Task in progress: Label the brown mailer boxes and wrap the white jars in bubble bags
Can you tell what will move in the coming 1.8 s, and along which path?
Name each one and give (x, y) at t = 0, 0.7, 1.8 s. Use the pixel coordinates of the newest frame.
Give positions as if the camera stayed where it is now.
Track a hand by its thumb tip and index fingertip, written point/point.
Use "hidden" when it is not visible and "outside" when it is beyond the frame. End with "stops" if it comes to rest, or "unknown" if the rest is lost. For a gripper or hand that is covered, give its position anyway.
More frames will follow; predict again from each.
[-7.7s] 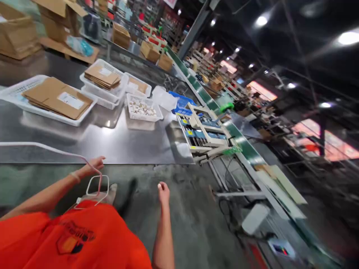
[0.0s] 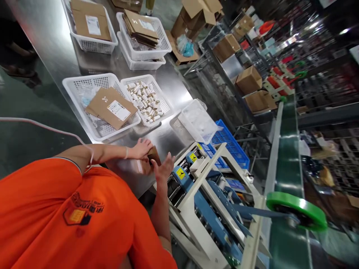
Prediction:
brown mailer box with label: (148, 160) (147, 150) (141, 151)
left hand: (146, 160)/(150, 150) (138, 156)/(147, 139) (135, 151)/(147, 145)
right hand: (148, 158)/(158, 155) (134, 155)/(130, 156) (146, 148)/(146, 146)

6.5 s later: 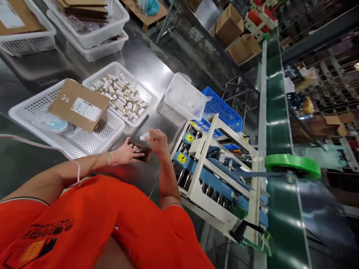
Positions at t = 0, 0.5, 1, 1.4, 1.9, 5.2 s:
brown mailer box with label: (140, 152) (135, 153) (138, 151) (134, 151) (138, 152) (150, 154)
small white jar: (145, 137) (137, 152) (136, 150) (135, 149) hidden hidden
left hand: (135, 159)/(137, 157) (136, 159)/(132, 159) (138, 159)/(140, 154) (130, 151)/(134, 136) (127, 152)/(133, 138) unknown
right hand: (148, 136)/(144, 134) (140, 151)/(139, 151) (142, 154)/(140, 153) (137, 158)/(136, 158) (137, 153)/(138, 144) (245, 164)/(247, 169)

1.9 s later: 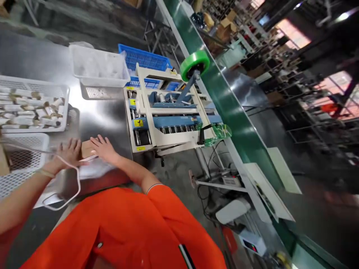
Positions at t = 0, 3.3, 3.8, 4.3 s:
brown mailer box with label: (88, 149) (103, 142) stops
small white jar: hidden hidden (213, 93) (198, 167)
right hand: (93, 150)/(88, 143) (190, 93)/(194, 95) (212, 91)/(210, 90) (198, 167)/(196, 167)

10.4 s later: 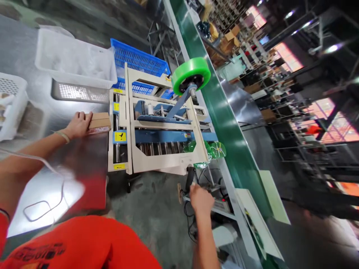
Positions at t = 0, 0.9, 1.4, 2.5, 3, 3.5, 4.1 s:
brown mailer box with label: (98, 123) (108, 119) (111, 120) (113, 119) stops
large black crank handle: (190, 179) (181, 159) (194, 159) (187, 159) hidden hidden (192, 180)
left hand: (98, 129)/(89, 112) (107, 124)/(103, 110) (109, 126)/(107, 112) (114, 126)/(111, 112) (117, 125)/(113, 112) (119, 126)/(117, 113) (122, 126)/(116, 114)
right hand: (195, 186)/(194, 192) (183, 154)/(184, 158) (198, 147)/(198, 152) (191, 151)/(192, 155) unknown

